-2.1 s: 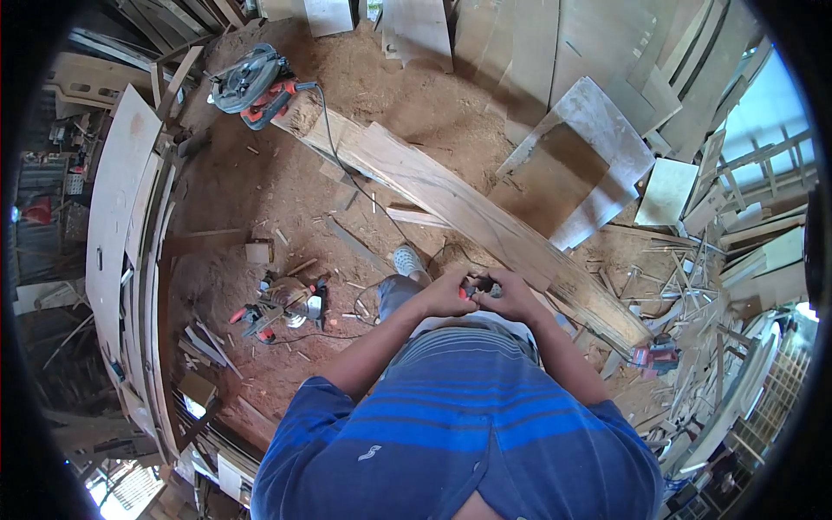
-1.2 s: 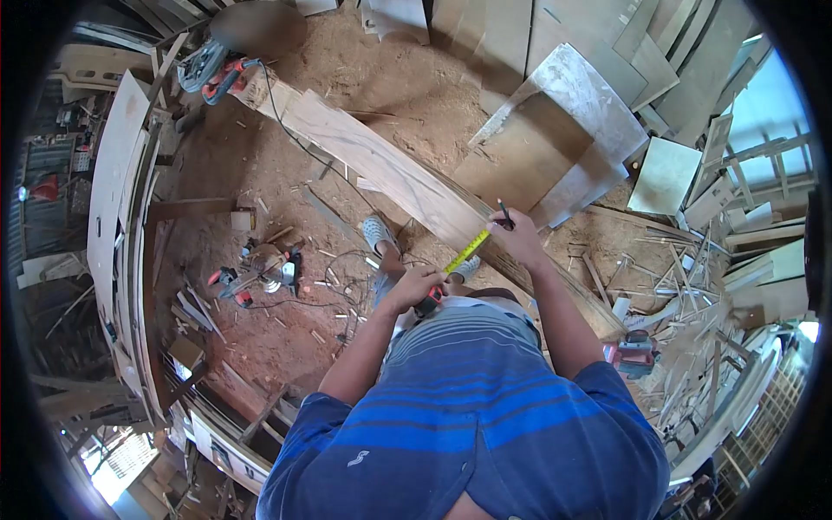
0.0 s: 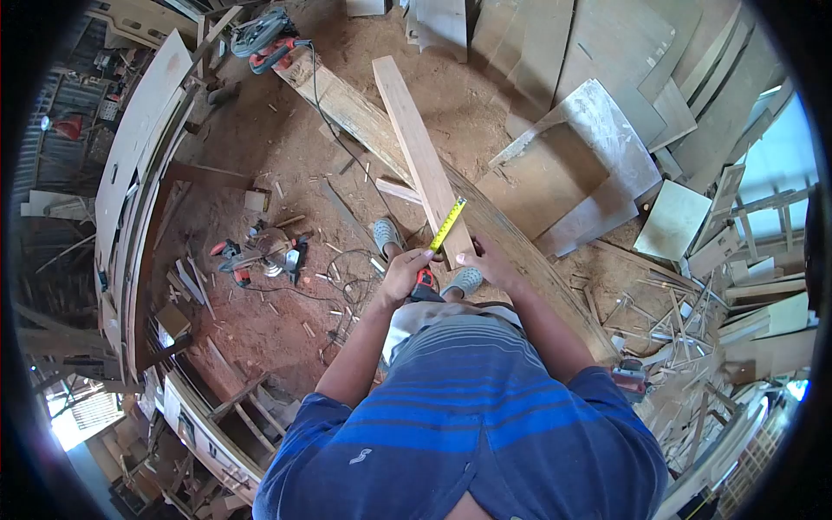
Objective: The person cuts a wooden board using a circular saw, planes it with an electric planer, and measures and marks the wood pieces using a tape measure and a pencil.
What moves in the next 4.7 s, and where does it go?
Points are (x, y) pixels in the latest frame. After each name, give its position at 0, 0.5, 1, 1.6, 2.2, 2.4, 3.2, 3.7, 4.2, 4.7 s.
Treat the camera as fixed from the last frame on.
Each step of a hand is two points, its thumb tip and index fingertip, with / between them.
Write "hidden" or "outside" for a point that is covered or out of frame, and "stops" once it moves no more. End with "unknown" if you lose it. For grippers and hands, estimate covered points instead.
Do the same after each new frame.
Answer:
red and black tape measure: (424, 285) (408, 294) (399, 297) (415, 292) stops
dark green pencil: (476, 244) (484, 244) (496, 254) (483, 253) (492, 246) (495, 244) (504, 262) (496, 263) stops
left hand: (431, 251)/(441, 260) (427, 271)/(430, 280) (424, 280)/(425, 294) (441, 273)/(443, 280) stops
right hand: (457, 259)/(460, 237) (464, 256)/(471, 238) (478, 259)/(486, 259) (470, 259)/(481, 265) (504, 235)/(492, 247) (504, 247)/(494, 240) (479, 265)/(473, 264) stops

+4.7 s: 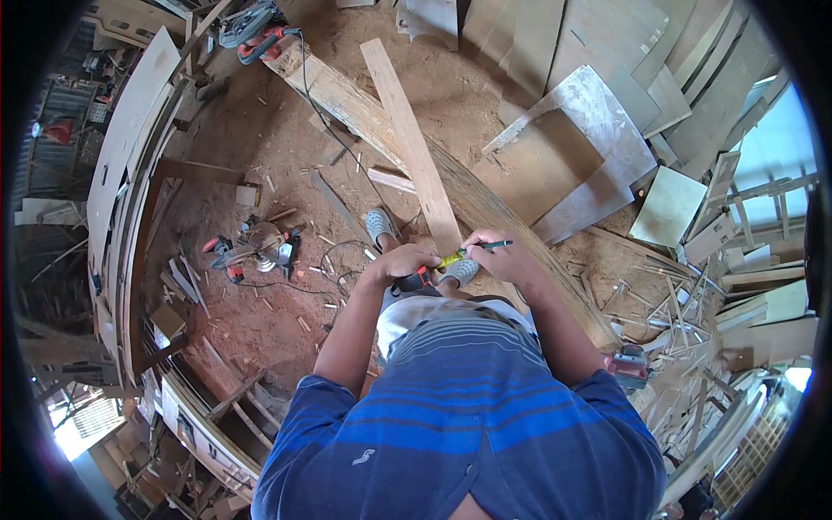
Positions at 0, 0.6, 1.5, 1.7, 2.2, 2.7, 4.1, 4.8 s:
red and black tape measure: (412, 281) (413, 280) (411, 280) (411, 280) (411, 280) (412, 282) (559, 292) (557, 294)
dark green pencil: (491, 244) (491, 245) (490, 244) (490, 245) (490, 243) (493, 241) (579, 304) hidden
long wooden board: (411, 143) (411, 143) (411, 143) (411, 143) (411, 143) (411, 143) (409, 140) (430, 147)
left hand: (438, 261)/(438, 269) (439, 261)/(437, 271) (439, 262)/(439, 270) (438, 263)/(439, 270) (440, 262)/(437, 271) (440, 264)/(440, 270) (435, 234)/(461, 217) (505, 237)/(512, 217)
right hand: (472, 251)/(467, 248) (471, 251)/(468, 249) (472, 251)/(469, 249) (472, 251)/(469, 250) (471, 251)/(468, 249) (475, 248)/(472, 248) (570, 298)/(582, 283) (587, 312)/(591, 300)

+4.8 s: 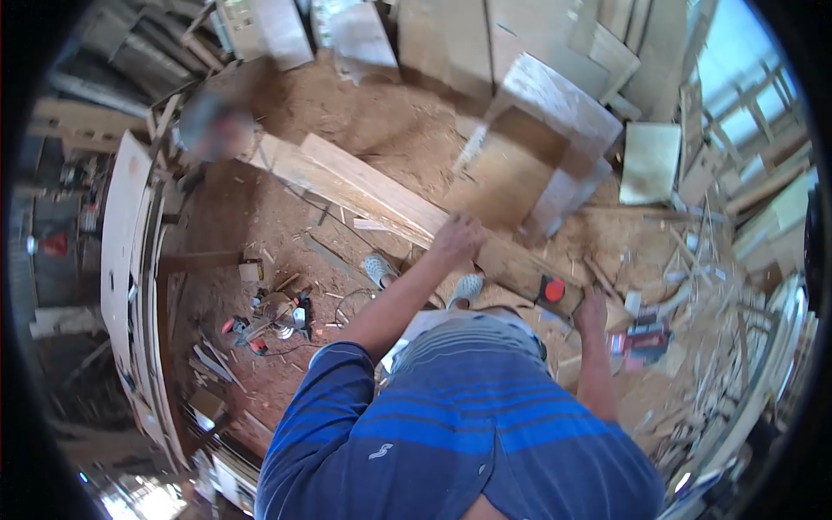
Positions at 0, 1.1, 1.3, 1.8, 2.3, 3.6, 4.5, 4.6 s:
red and black tape measure: (553, 291) (553, 291) (553, 289) (379, 220) (221, 315) (296, 261) (198, 307) (182, 312)
dark green pencil: hidden (589, 285) (535, 296) (344, 319) (196, 321) hidden hidden hidden
long wooden board: (390, 192) (401, 213) (409, 210) (409, 210) (409, 210) hidden hidden hidden
short narrow wood strip: (286, 281) (286, 281) (286, 281) (286, 281) (286, 281) (284, 283) (183, 322) (163, 327)
left hand: (477, 259)/(478, 238) (400, 222)/(409, 194) (393, 259)/(382, 214) (310, 280)/(312, 260) (203, 331)/(202, 322) (261, 315)/(264, 313) (171, 322)/(173, 321) (151, 328)/(153, 322)
right hand: (585, 299)/(585, 287) (580, 287)/(592, 285) (541, 285)/(567, 279) (348, 240)/(359, 216) (211, 336)/(194, 320) (290, 279)/(292, 277) (187, 319)/(187, 315) (170, 326)/(170, 321)

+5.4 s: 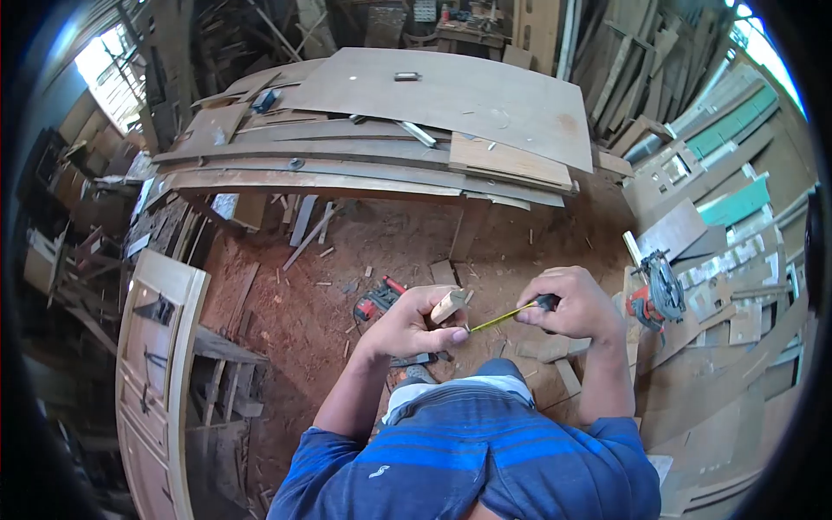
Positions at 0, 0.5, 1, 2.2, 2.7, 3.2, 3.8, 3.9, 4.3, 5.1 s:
red and black tape measure: (547, 304) (643, 336) (656, 366) (553, 412) (542, 409) (558, 395) (561, 412) (554, 435) (543, 500) outside
dark green pencil: (532, 304) (630, 326) (644, 361) (542, 394) (525, 393) (543, 378) (566, 386) (564, 413) (562, 484) outside
short narrow wood strip: (447, 307) (536, 373) (567, 420) (432, 414) (422, 412) (442, 397) (465, 361) (491, 373) (537, 441) outside
left hand: (468, 339)/(453, 330) (544, 394)/(542, 386) (594, 447)/(570, 427) (425, 447)/(438, 419) (415, 437)/(423, 418) (438, 419)/(434, 406) (464, 360)/(476, 370) (490, 377)/(493, 373) (537, 449)/(540, 441) outside
right hand: (524, 319)/(526, 307) (616, 349)/(619, 337) (639, 381)/(641, 367) (516, 414)/(530, 403) (507, 415)/(515, 400) (527, 397)/(534, 385) (542, 392)/(545, 392) (544, 416)/(546, 415) (549, 478)/(545, 475) outside

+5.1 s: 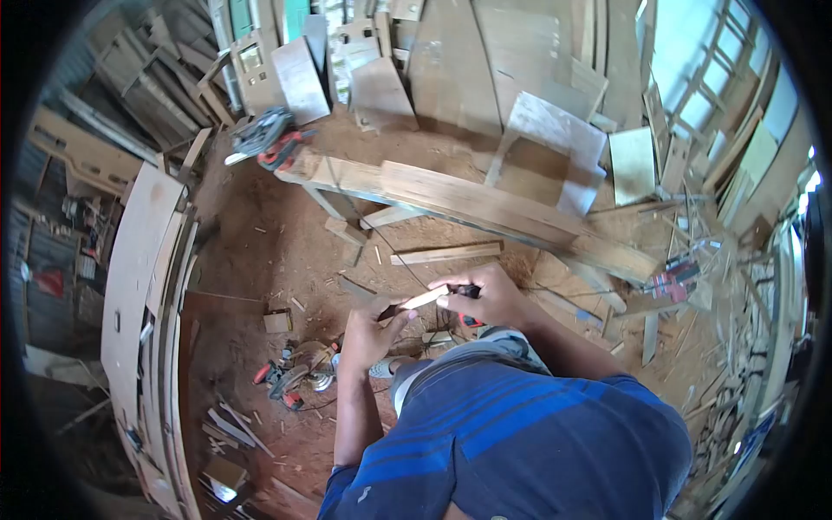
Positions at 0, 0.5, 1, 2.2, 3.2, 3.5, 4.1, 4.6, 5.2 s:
red and black tape measure: (469, 309) (562, 275) (548, 259) (616, 251) (596, 233) (596, 229) (595, 235) (596, 236) (604, 245)
dark green pencil: (462, 289) (558, 259) (546, 245) (618, 242) (599, 220) (598, 218) (596, 224) (603, 225) (594, 221)
long wooden board: (478, 203) (478, 203) (478, 203) (500, 208) (507, 201) (513, 197) (517, 193) (523, 188) (535, 183)
short narrow wood strip: (421, 299) (511, 266) (486, 229) (552, 219) (548, 211) (548, 212) (547, 214) (547, 212) (566, 226)
left hand: (412, 315)/(407, 300) (513, 269)/(510, 256) (500, 231)/(504, 217) (563, 209)/(566, 203) (561, 209)/(565, 204) (562, 208)/(569, 201) (560, 211)/(567, 204) (562, 207)/(566, 202) (587, 220)/(584, 215)
right hand: (444, 302)/(433, 284) (546, 261)/(540, 254) (533, 248)/(534, 233) (613, 235)/(609, 237) (591, 214)/(588, 222) (591, 211)/(590, 220) (589, 217)/(587, 224) (596, 215)/(589, 226) (598, 216)/(585, 225)

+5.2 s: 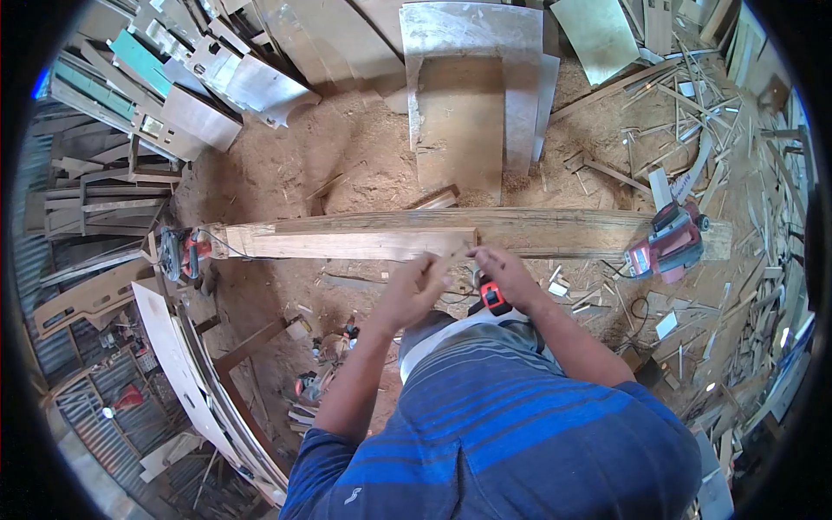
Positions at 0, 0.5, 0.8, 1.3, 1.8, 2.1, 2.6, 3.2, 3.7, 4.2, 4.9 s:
red and black tape measure: (493, 296) (497, 313) (497, 305) (476, 318) (474, 320) (475, 322) (489, 310) (446, 321) (326, 383) (352, 397) (469, 364)
dark green pencil: (476, 256) (495, 288) (508, 280) (488, 294) (487, 297) (487, 297) (475, 296) (458, 296) (355, 348) (357, 383) (508, 240)
short narrow wood strip: (439, 266) (394, 249) (406, 247) (398, 248) (400, 250) (401, 248) (370, 247) (370, 238) stops
left hand: (448, 281)/(446, 267) (419, 266)/(410, 259) (406, 263)/(405, 236) (409, 258)/(406, 235) (413, 257)/(409, 233) (414, 259)/(408, 235) (391, 253)/(395, 236) (383, 290)/(359, 254) (320, 373)/(329, 363) (360, 403)/(356, 376) (471, 338)/(472, 341)
right hand: (474, 257)/(469, 258) (476, 295)/(479, 298) (495, 279)/(488, 293) (476, 287)/(464, 305) (477, 291)/(467, 308) (476, 292)/(466, 308) (494, 280)/(482, 292) (438, 295)/(435, 301) (341, 347)/(344, 340) (353, 400)/(355, 386) (494, 260)/(497, 254)

